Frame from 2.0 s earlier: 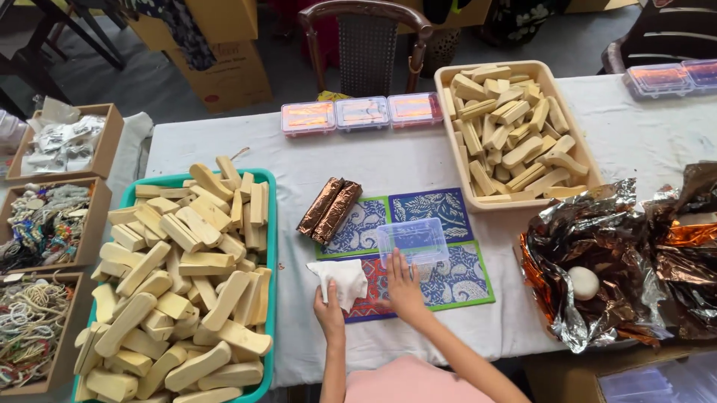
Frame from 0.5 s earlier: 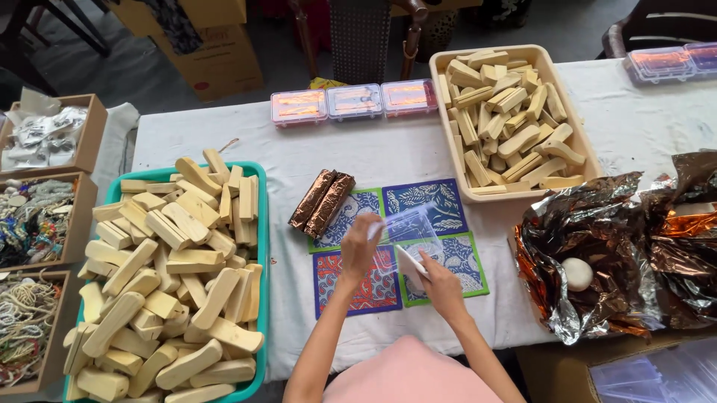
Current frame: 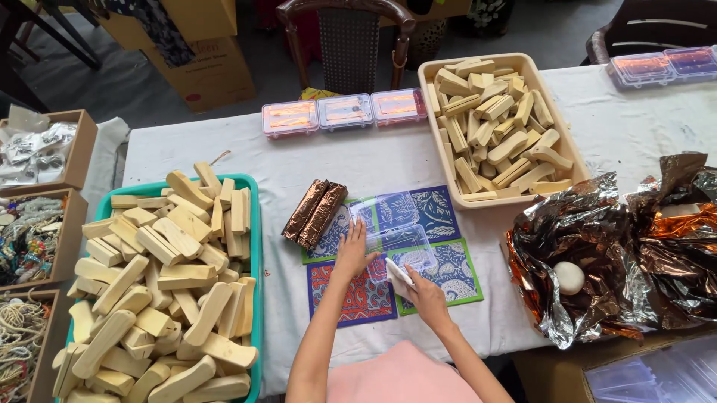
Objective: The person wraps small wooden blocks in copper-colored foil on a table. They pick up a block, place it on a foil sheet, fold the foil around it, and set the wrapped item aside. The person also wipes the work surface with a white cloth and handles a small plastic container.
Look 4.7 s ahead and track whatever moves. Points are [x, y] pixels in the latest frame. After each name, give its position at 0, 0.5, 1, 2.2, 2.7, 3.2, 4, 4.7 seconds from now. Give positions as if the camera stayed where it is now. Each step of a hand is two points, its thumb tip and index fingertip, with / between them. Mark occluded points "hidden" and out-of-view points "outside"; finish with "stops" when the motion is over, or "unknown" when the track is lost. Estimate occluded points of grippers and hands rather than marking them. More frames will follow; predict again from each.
white cloth: [400, 278] [400, 278] [392, 262] [376, 248] [372, 265] [398, 258] [372, 257] [382, 251]
left hand: [380, 250]/[361, 218] [377, 272]/[357, 254] [380, 280]/[360, 256] stops
right hand: [407, 286]/[406, 263] [405, 282]/[407, 263] [412, 259]/[419, 235] [376, 262]/[365, 248] [385, 271]/[376, 270] [406, 265]/[402, 266] [378, 264]/[368, 255] [389, 256]/[380, 248]

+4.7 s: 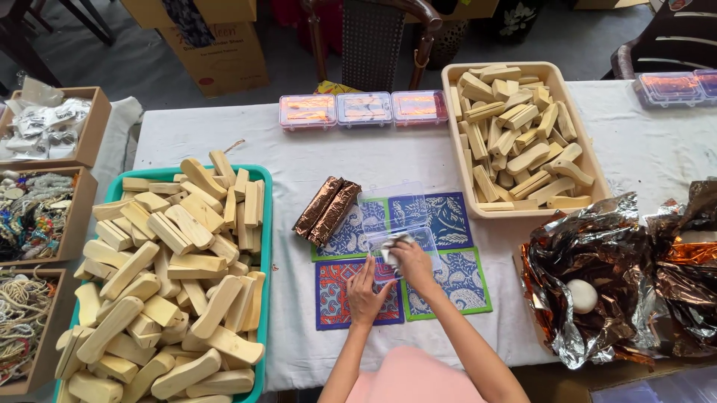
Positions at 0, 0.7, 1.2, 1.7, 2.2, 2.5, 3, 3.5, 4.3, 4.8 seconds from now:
white cloth: [393, 251] [414, 258] [386, 259] [395, 254] [403, 258] [380, 266] [457, 227] [489, 243] stops
left hand: [395, 282]/[370, 255] [394, 280]/[370, 254] [393, 280]/[371, 253] [393, 281]/[370, 254] [395, 281]/[371, 254] [392, 282]/[373, 254] [395, 282]/[371, 255] [397, 282]/[374, 255] [406, 323]/[383, 282] [396, 297]/[360, 263]
right hand: [401, 257]/[392, 248] [416, 265]/[408, 266] [389, 268]/[379, 268] [399, 261]/[395, 243] [415, 259]/[417, 254] [388, 267]/[388, 265] [463, 237]/[463, 226] [477, 292]/[490, 274] [452, 291]/[472, 273] [452, 279]/[471, 258]

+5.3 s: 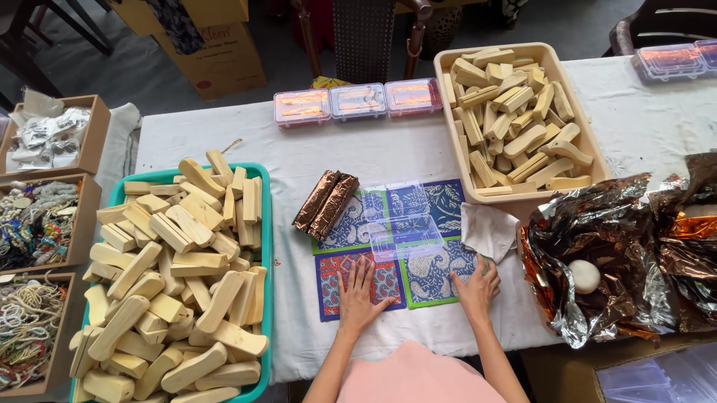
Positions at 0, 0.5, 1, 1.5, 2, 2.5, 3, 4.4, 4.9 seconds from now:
copper foil-wrapped block: [334, 206] [334, 206] [334, 206] [336, 202] [338, 199] [339, 203] [394, 240] [401, 238] [397, 259]
left hand: [395, 300]/[370, 261] [394, 303]/[372, 262] [393, 272]/[386, 254] [342, 219]/[331, 203] [342, 214]/[325, 196] [342, 220]/[327, 210] [388, 242]/[393, 241] [397, 253]/[394, 246] [375, 257]/[370, 250]
right hand: [451, 275]/[479, 255] [449, 271]/[473, 253] [416, 266]/[411, 255] [417, 271]/[410, 260] [417, 269]/[410, 259] [408, 273]/[403, 258] [414, 245]/[403, 243] [411, 244]/[411, 233] [406, 258]/[401, 248]

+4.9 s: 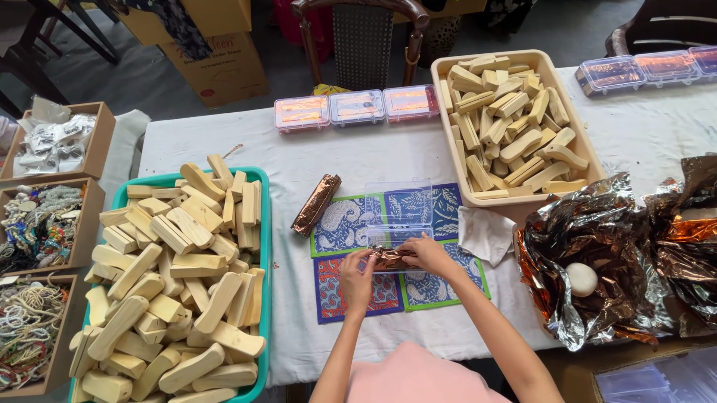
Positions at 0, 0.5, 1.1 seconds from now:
left hand: [373, 258]/[368, 251] [376, 263]/[385, 247] [379, 260]/[384, 249]
right hand: [404, 259]/[400, 249] [423, 262]/[419, 245] [435, 259]/[425, 242]

